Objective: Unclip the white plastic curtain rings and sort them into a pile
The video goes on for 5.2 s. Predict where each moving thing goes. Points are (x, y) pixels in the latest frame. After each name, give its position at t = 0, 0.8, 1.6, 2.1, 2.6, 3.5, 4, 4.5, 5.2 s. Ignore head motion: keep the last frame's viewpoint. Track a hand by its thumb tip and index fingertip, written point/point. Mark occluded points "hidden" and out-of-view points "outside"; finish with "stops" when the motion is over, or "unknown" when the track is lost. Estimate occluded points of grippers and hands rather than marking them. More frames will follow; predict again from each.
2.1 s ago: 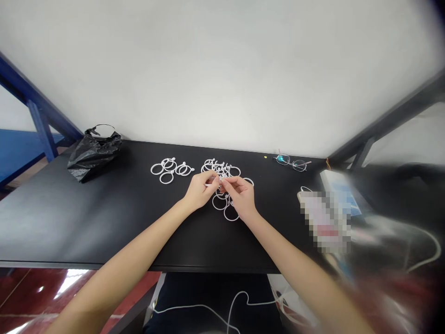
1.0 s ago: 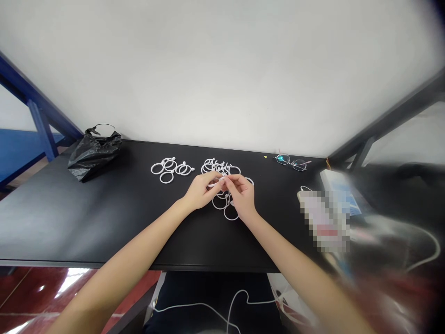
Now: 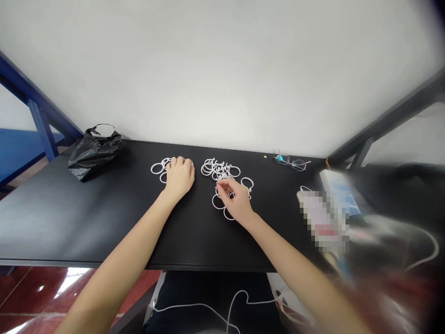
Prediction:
white plastic curtain ring: (219, 201) (215, 193) (212, 183) (210, 181) (209, 183) (189, 162) hidden hidden hidden
left hand: (193, 166)/(193, 167) (211, 179)/(212, 180) (215, 178)/(218, 178) (215, 172)/(215, 180) (209, 172)/(213, 185) (202, 161)/(194, 157) (194, 166)/(190, 167) (208, 177)/(212, 173) (213, 176)/(217, 177)
right hand: (219, 187)/(216, 186) (214, 197)/(208, 194) (217, 189)/(215, 180) (219, 186)/(217, 183) (215, 191)/(215, 193) (226, 180)/(225, 177) (220, 188)/(216, 190) (227, 189)/(218, 187) (230, 181)/(225, 180)

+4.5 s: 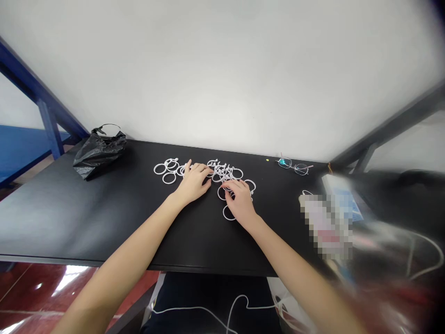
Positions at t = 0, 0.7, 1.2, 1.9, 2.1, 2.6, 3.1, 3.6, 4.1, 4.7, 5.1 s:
white plastic curtain ring: hidden (222, 182) (232, 183) (245, 187) (243, 188) (237, 200) (230, 188) (222, 180) (218, 183) (217, 183) hidden
white plastic curtain ring: hidden (212, 173) (213, 175) (218, 189) (220, 189) (223, 197) (226, 208) stops
left hand: (209, 179)/(214, 175) (215, 178)/(219, 179) (217, 174)/(218, 175) (225, 180)/(225, 190) (226, 184)/(228, 186) (237, 212)/(230, 209) (232, 193)/(221, 199) (224, 172)/(218, 182) (226, 176)/(225, 184) (223, 171)/(222, 184) (191, 159)/(190, 163)
right hand: (228, 191)/(220, 189) (232, 183)/(227, 182) (235, 176)/(238, 177) (239, 173)/(241, 176) (232, 178)/(240, 177) (226, 185)/(232, 185) (228, 185)/(231, 184) (229, 185)/(229, 181) (226, 186)/(222, 184) stops

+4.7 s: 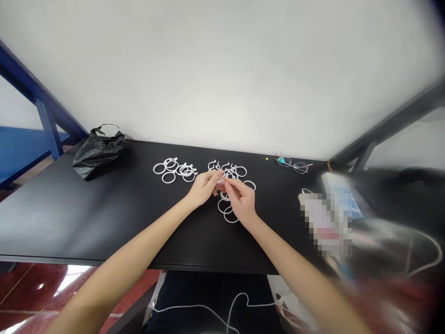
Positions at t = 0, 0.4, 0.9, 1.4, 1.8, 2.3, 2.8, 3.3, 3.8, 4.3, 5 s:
white plastic curtain ring: hidden hidden hidden hidden (226, 181) (227, 176) (237, 173) (246, 172) (232, 176) (246, 171) (240, 170)
white plastic curtain ring: hidden hidden (214, 171) (214, 171) (214, 171) (214, 174) (217, 177) (215, 174) (212, 174) (216, 177) (220, 182)
left hand: (223, 170)/(222, 183) (190, 158)/(190, 163) (183, 161)/(182, 164) (214, 180)/(218, 176) (211, 181)/(214, 175) (215, 181)/(214, 183) (223, 181)/(216, 183) (215, 167)/(213, 181) (213, 166)/(203, 180) (216, 167)/(209, 184) (229, 190)/(226, 183)
right hand: (226, 185)/(220, 179) (225, 183)/(221, 181) (224, 186)/(219, 184) (227, 187)/(223, 182) (231, 188)/(224, 186) (233, 181)/(229, 179) (236, 174)/(239, 174) (236, 173)/(241, 176) (227, 180)/(232, 181) (242, 173)/(248, 180) (235, 175)/(235, 177)

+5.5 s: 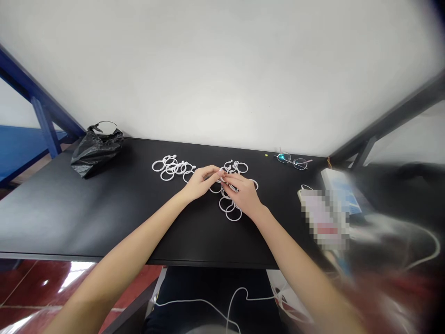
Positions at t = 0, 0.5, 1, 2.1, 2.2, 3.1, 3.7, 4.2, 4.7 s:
left hand: (223, 173)/(224, 177) (216, 164)/(209, 178) (220, 170)/(222, 173) (212, 168)/(214, 183) (213, 168)/(215, 183) (195, 162)/(187, 165) (216, 181)/(215, 181) (214, 179)/(216, 181) (219, 175)/(218, 169)

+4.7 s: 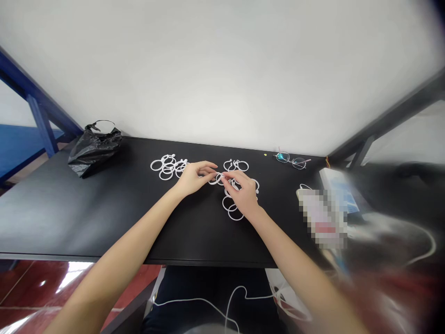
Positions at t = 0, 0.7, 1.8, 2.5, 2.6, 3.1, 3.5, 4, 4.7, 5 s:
left hand: (218, 174)/(217, 168) (221, 174)/(216, 180) (206, 160)/(202, 165) (189, 155)/(183, 161) (195, 156)/(191, 162) (221, 190)/(219, 184) (219, 187)/(214, 188) (223, 181)/(221, 183) (224, 181)/(211, 175) (223, 179)/(211, 176)
right hand: (224, 178)/(222, 177) (219, 180)/(221, 179) (225, 174)/(226, 171) (234, 168)/(233, 169) (234, 167)/(234, 169) (233, 167)/(233, 168) (230, 172)/(230, 172) (228, 171)/(227, 171) (222, 178)/(223, 176) (220, 182)/(222, 177)

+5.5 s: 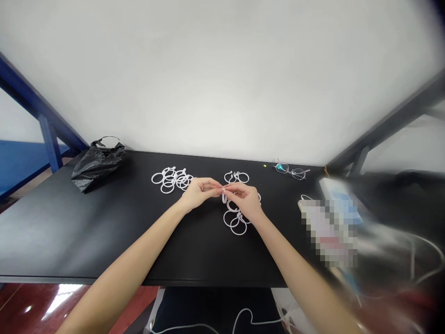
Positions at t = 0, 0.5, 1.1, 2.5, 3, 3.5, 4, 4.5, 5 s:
white plastic curtain ring: (243, 177) (243, 177) (243, 177) (243, 182) (246, 179) (245, 179) (247, 175) (232, 181) (233, 182)
left hand: (224, 191)/(222, 188) (223, 189)/(217, 187) (223, 188)/(218, 181) (199, 185)/(202, 181) (228, 185)/(228, 185) (227, 189)/(232, 182) (229, 186)/(233, 182) (232, 175)/(230, 171) (235, 180)/(235, 181)
right hand: (224, 192)/(225, 191) (226, 189)/(223, 188) (226, 188)/(225, 188) (243, 182)/(239, 180) (245, 181)/(243, 180) (245, 183)/(242, 182) (245, 178)/(246, 179) (232, 186)/(234, 186) (230, 189)/(231, 182)

